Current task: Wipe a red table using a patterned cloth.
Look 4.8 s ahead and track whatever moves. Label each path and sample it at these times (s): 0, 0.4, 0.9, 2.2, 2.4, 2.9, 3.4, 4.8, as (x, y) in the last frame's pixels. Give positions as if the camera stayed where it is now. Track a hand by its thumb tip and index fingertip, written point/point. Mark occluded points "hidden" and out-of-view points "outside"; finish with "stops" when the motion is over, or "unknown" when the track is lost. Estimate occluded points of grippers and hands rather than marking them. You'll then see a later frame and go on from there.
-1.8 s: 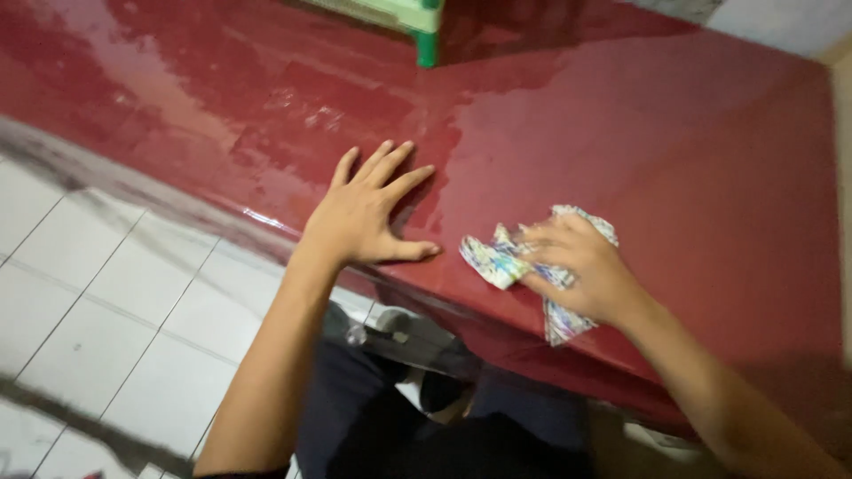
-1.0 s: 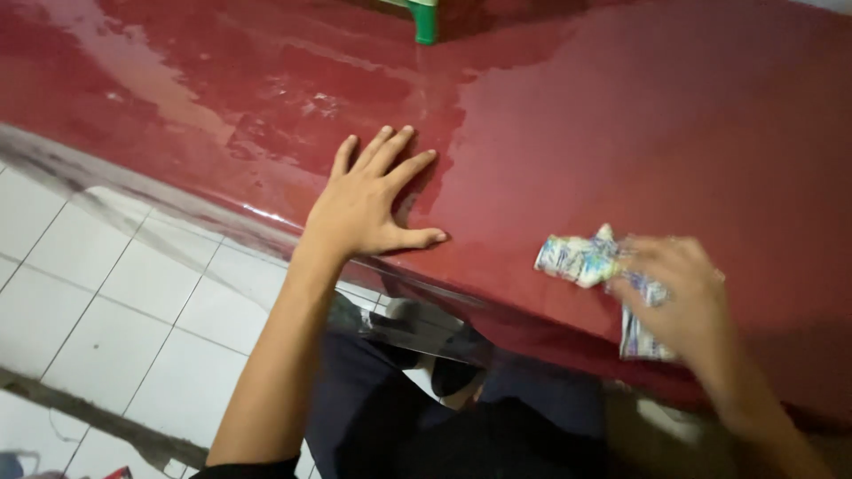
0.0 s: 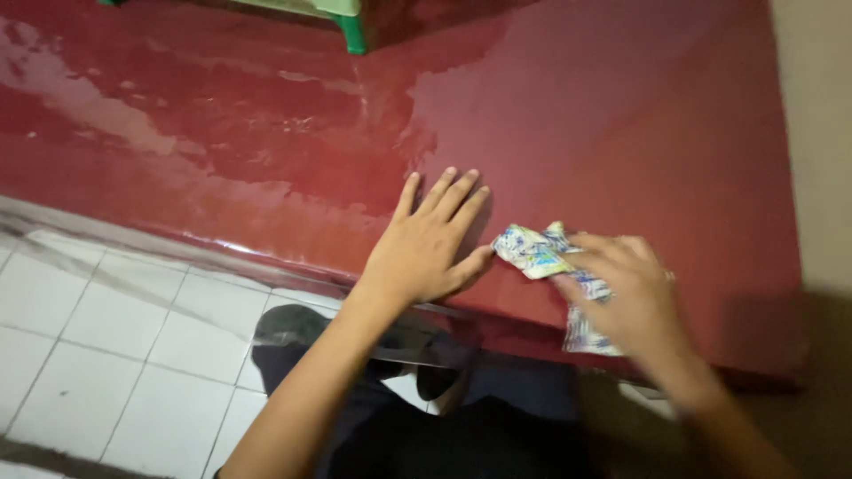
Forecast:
white patterned cloth: (572, 277) (549, 256) (561, 201) (567, 208) (593, 252) (554, 247) (537, 195) (649, 280)
left hand: (489, 250)/(482, 186) (486, 255)/(480, 188) (488, 254)/(479, 188) (489, 254)/(480, 189) (488, 252)/(481, 187) (490, 254)/(465, 178) (486, 253)/(462, 178) (572, 300)/(579, 214)
right hand: (561, 273)/(567, 249) (529, 261)/(524, 237) (555, 207)/(553, 184) (553, 217)/(548, 189) (587, 261)/(571, 234) (542, 261)/(525, 230) (527, 209)/(517, 178) (635, 269)/(654, 250)

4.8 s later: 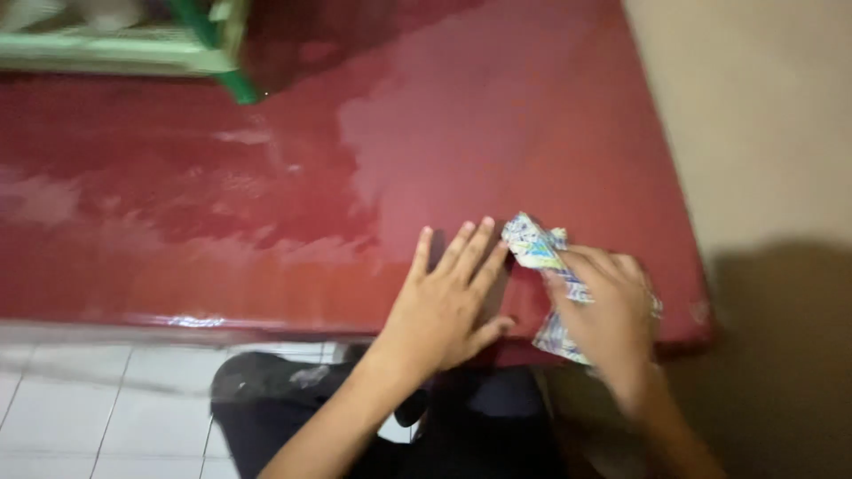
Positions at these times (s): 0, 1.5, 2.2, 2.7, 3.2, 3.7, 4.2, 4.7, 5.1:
white patterned cloth: (567, 279) (419, 206) (418, 269) (424, 237) (442, 223) (444, 241) (457, 259) (460, 294) (417, 272)
left hand: (505, 316)/(491, 235) (350, 291)/(311, 235) stops
right hand: (553, 273)/(565, 251) (407, 214)/(398, 188) (406, 278)/(397, 254) (411, 243)/(405, 221) (423, 230)/(424, 203) (430, 243)/(426, 220) (446, 272)/(423, 256) (455, 307)/(429, 292) (413, 287)/(392, 269)

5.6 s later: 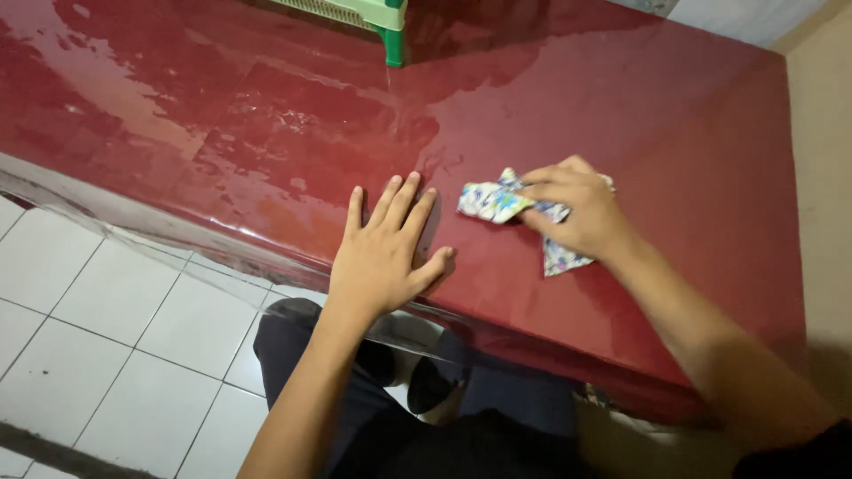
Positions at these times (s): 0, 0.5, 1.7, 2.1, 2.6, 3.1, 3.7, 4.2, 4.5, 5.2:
white patterned cloth: (542, 214) (575, 203) (570, 234) (550, 287) (524, 258) (553, 188) (482, 140) (373, 139) (312, 85) (251, 173)
left hand: (448, 252)/(426, 189) (448, 252)/(426, 189) (449, 251)/(430, 186) (451, 250)/(429, 185) (450, 251)/(427, 188) (446, 250)/(423, 188) (412, 209)/(390, 158) (314, 137)/(285, 74) (244, 155)/(238, 92) (181, 185)/(175, 129)
right hand: (529, 223)/(521, 201) (561, 214)/(556, 190) (562, 239)/(552, 215) (539, 296)/(519, 272) (511, 265)/(497, 238) (536, 197)/(543, 176) (466, 138)/(478, 126) (358, 143)/(359, 128) (292, 87)/(304, 76) (245, 199)/(238, 158)

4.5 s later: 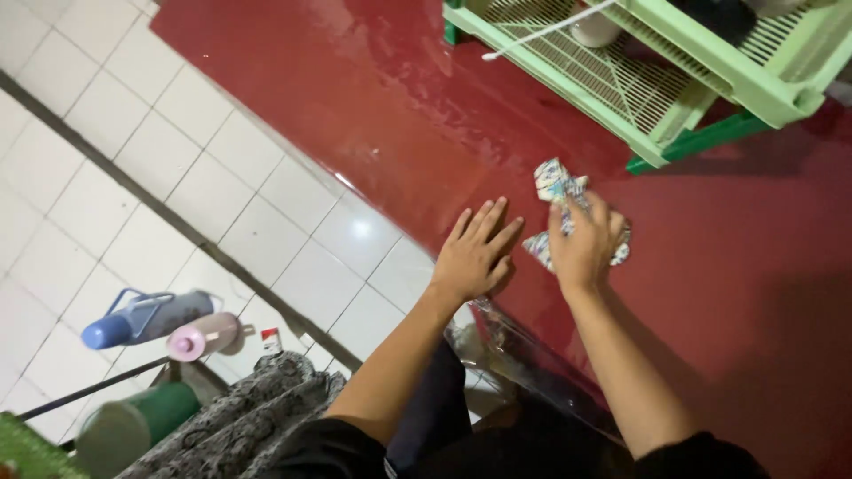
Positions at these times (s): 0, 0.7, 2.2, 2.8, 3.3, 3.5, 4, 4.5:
white patterned cloth: (570, 218) (505, 269) (482, 159) (422, 163) (546, 165) (497, 191) (520, 204) (517, 158)
left hand: (507, 262)/(518, 217) (460, 265)/(463, 222) (394, 152)/(427, 108) (396, 152)/(419, 116) (439, 165)/(465, 119) (456, 182)/(467, 125) (465, 236)/(456, 174) (416, 243)/(423, 195)
right hand: (554, 216)/(565, 205) (496, 286)/(498, 254) (469, 187)/(507, 169) (420, 189)/(435, 160) (524, 194)/(538, 166) (529, 210)/(517, 176) (539, 211)/(538, 177) (510, 192)/(508, 169)

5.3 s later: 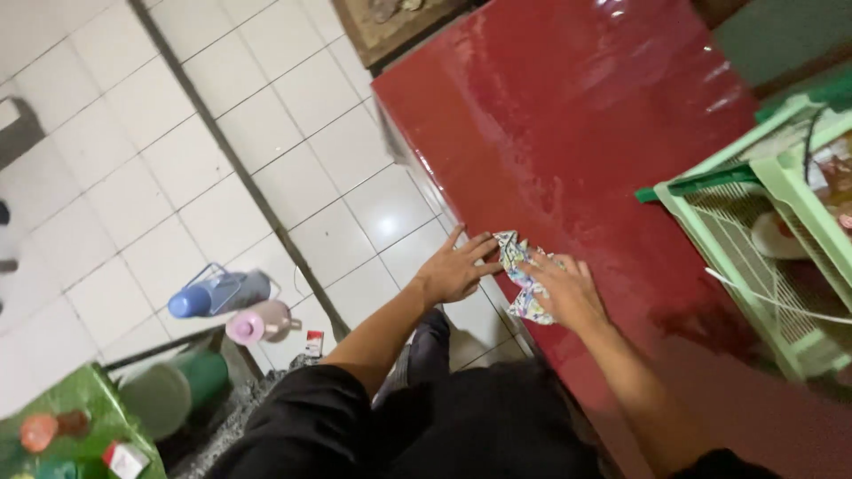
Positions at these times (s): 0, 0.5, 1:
white patterned cloth: (528, 278) (523, 234) (520, 194)
left hand: (475, 281)/(502, 257) (449, 256)/(470, 234) (443, 255)/(451, 219)
right hand: (547, 282)/(546, 254) (538, 248)/(544, 221) (521, 211)/(522, 186)

